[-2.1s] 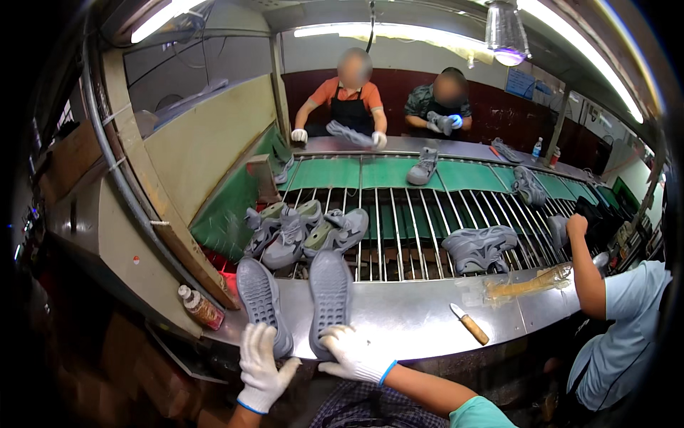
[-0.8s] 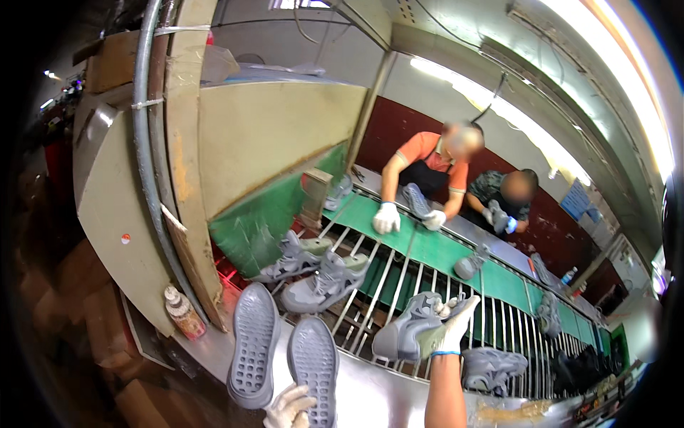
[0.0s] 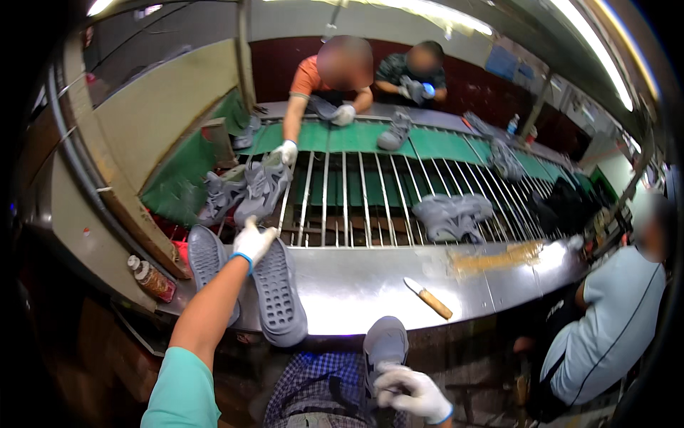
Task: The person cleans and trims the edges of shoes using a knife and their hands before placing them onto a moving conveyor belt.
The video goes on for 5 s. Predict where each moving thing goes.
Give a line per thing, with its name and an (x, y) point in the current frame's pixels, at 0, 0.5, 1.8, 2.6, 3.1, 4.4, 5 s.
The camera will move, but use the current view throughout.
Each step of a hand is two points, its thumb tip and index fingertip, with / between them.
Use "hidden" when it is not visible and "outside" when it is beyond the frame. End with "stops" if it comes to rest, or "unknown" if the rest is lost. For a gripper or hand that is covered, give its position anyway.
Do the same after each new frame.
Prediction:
gray sneaker upper: (386, 358) (389, 367) (385, 367) (397, 372) (405, 370) (404, 362) (311, 373)
gray rubber sole: (278, 291) (296, 319) (357, 345) (363, 363) (367, 372) (378, 348) (357, 357)
left hand: (275, 231)/(254, 219) (283, 256)/(292, 248) (366, 371)/(374, 323) (363, 346)/(402, 324) (385, 347)/(417, 323) (388, 375)/(367, 319) (306, 309)/(321, 303)
right hand: (391, 399)/(382, 387) (409, 360)/(380, 363) (398, 372)/(369, 371) (415, 368)/(390, 366) (423, 344)/(412, 331) (434, 357)/(400, 347) (372, 397)/(373, 357)

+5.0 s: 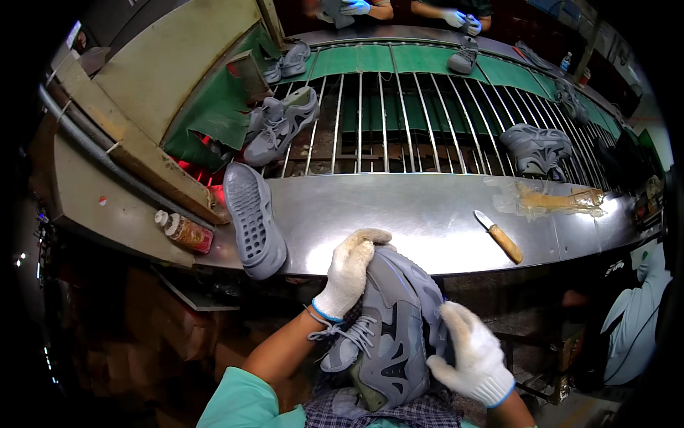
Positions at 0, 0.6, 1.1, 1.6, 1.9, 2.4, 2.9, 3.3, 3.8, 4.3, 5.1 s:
gray sneaker upper: (385, 337) (385, 329) (381, 331) (384, 335) (382, 339) (384, 339) (381, 335) (384, 350) (379, 349) (383, 305) (379, 329)
gray rubber sole: (427, 305) (441, 327) (437, 338) (439, 328) (435, 348) (431, 339) (438, 329) (442, 357) (430, 362) (421, 290) (434, 336)
left hand: (368, 245)/(385, 237) (373, 235)/(383, 227) (386, 239)/(388, 242) (414, 245)/(402, 250) (410, 242)/(395, 250) (408, 238)/(397, 249) (346, 220)/(373, 224) (350, 237)/(368, 234) (346, 242)/(360, 217) (372, 302)/(368, 264) (371, 336)/(370, 288)
right hand: (438, 353)/(447, 306) (403, 257)/(397, 240) (419, 305)/(428, 246) (430, 266)/(435, 235) (418, 308)/(418, 260) (428, 332)/(419, 300) (399, 240)/(390, 232) (396, 287)/(392, 263) (381, 330)/(402, 228) (507, 295)/(448, 272) (459, 320)/(452, 300)

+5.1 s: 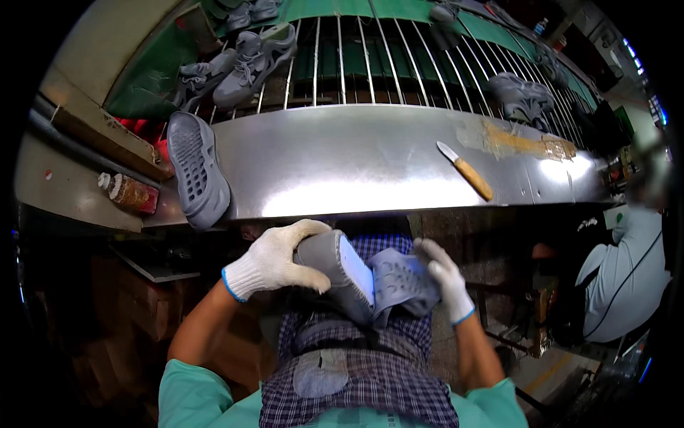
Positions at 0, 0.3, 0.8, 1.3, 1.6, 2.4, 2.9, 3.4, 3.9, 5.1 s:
gray sneaker upper: (340, 276) (363, 261) (369, 234) (371, 237) (371, 241) (380, 244) (347, 164) (341, 157) (338, 154) (318, 176)
gray rubber sole: (402, 282) (409, 319) (382, 293) (385, 291) (382, 287) (398, 278) (342, 126) (328, 114) (332, 107) (340, 113)
wooden-handled knife: (466, 171) (466, 171) (466, 171) (466, 171) (466, 171) (466, 171) (459, 155) (454, 137) (358, 118) (336, 148)
left hand: (330, 283)/(324, 229) (372, 195)/(369, 206) (384, 332)/(370, 272) (386, 325)/(368, 261) (383, 318)/(363, 259) (330, 240)/(327, 204) (304, 184)/(276, 183) (332, 205)/(292, 162) (330, 182)/(297, 110) (327, 153)/(318, 102)
right hand: (428, 263)/(418, 242) (445, 340)/(435, 339) (383, 334)/(398, 267) (387, 328)/(399, 257) (386, 320)/(397, 256) (380, 310)/(378, 281) (454, 148)/(456, 136) (453, 144)/(456, 126) (341, 122)/(359, 123) (334, 145)/(361, 144)

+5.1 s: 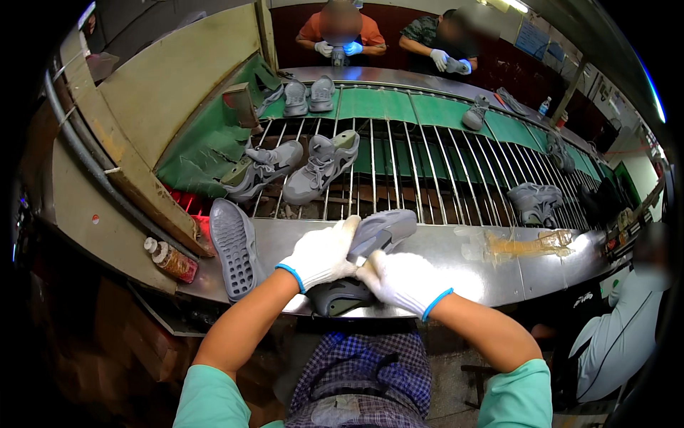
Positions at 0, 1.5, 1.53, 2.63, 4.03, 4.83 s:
gray sneaker upper: (351, 287) (355, 272) (354, 272) (411, 274) (373, 277) (353, 276)
gray rubber sole: (374, 235) (350, 243) (349, 243) (400, 232) (382, 239) (360, 245)
wooden-handled knife: (369, 267) (346, 301) (346, 300) (451, 268) (412, 255) (399, 253)
left hand: (361, 269)/(356, 222) (340, 300)/(298, 251) (338, 300)/(296, 252) (388, 273)/(395, 207) (372, 274)/(367, 231) (357, 236)/(355, 218)
right hand: (368, 265)/(389, 265) (346, 302)/(357, 292) (345, 304)/(355, 293) (444, 271)/(454, 258) (410, 262)/(411, 259) (404, 279)/(398, 250)

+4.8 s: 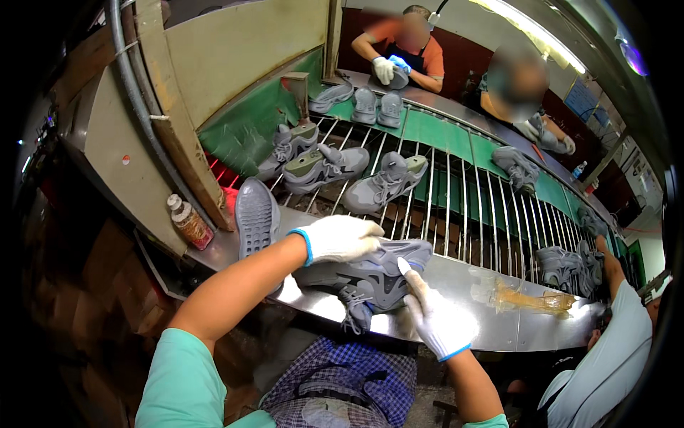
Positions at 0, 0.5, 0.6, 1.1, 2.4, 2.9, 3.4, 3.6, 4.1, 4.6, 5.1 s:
gray sneaker upper: (361, 287) (361, 292) (355, 288) (351, 300) (347, 298) (342, 297) (337, 307) (341, 293) (392, 296) (370, 337) (363, 337)
gray rubber sole: (376, 259) (376, 259) (373, 258) (394, 264) (385, 263) (383, 262) (349, 278) (351, 269) (424, 267) (402, 313) (392, 327)
wooden-handled knife: (411, 276) (381, 281) (376, 295) (415, 296) (417, 300) (398, 285) (457, 314) (465, 320) stops
left hand: (376, 250)/(377, 233) (364, 260)/(365, 243) (364, 261)/(366, 240) (397, 301)/(413, 235) (388, 291)/(401, 236) (385, 290)/(405, 241) (344, 360)/(365, 348) (352, 333)/(371, 327) (401, 333)/(404, 276) (395, 384)/(415, 375) (355, 397)/(381, 395)
right hand: (409, 301)/(410, 273) (388, 309)/(380, 273) (389, 316)/(393, 281) (408, 306)/(415, 298) (413, 304)/(409, 302) (392, 295)/(403, 295) (448, 314)/(462, 302) (410, 281)/(403, 275) (434, 307)/(471, 269) (425, 354)/(444, 336) (393, 341)/(400, 308)

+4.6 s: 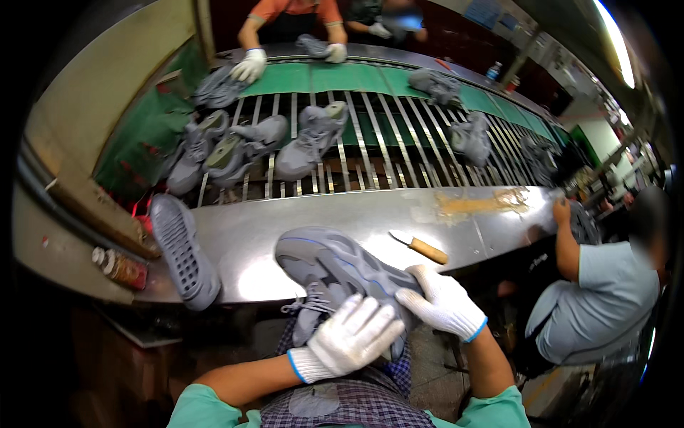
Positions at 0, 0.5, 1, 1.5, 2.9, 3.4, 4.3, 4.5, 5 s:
gray sneaker upper: (340, 297) (332, 300) (436, 161) (429, 131) stops
gray rubber sole: (358, 262) (354, 280) (456, 180) (437, 137) stops
gray rubber sole: (184, 251) (184, 251) (184, 251) (184, 251) (184, 251) (184, 251) (299, 313) (307, 338) (337, 314)
gray sneaker upper: (312, 140) (312, 140) (312, 140) (316, 146) (371, 341) (426, 292) (408, 315) (388, 330) (423, 317)
left hand: (382, 337)/(397, 322) (351, 365)/(374, 354) (335, 273)/(319, 242) (301, 269)/(291, 260) (378, 346)/(352, 303) (323, 213)/(302, 182) (299, 255)/(304, 224) (313, 287)/(311, 256) (336, 268)/(341, 242)
right hand: (399, 296)/(411, 270) (359, 295)/(354, 259) (471, 176)/(442, 176) (339, 135)/(340, 110) (407, 320)/(398, 319) (432, 281)/(407, 285) (416, 288)/(391, 289) (417, 288)/(392, 288) (417, 296)/(391, 291)

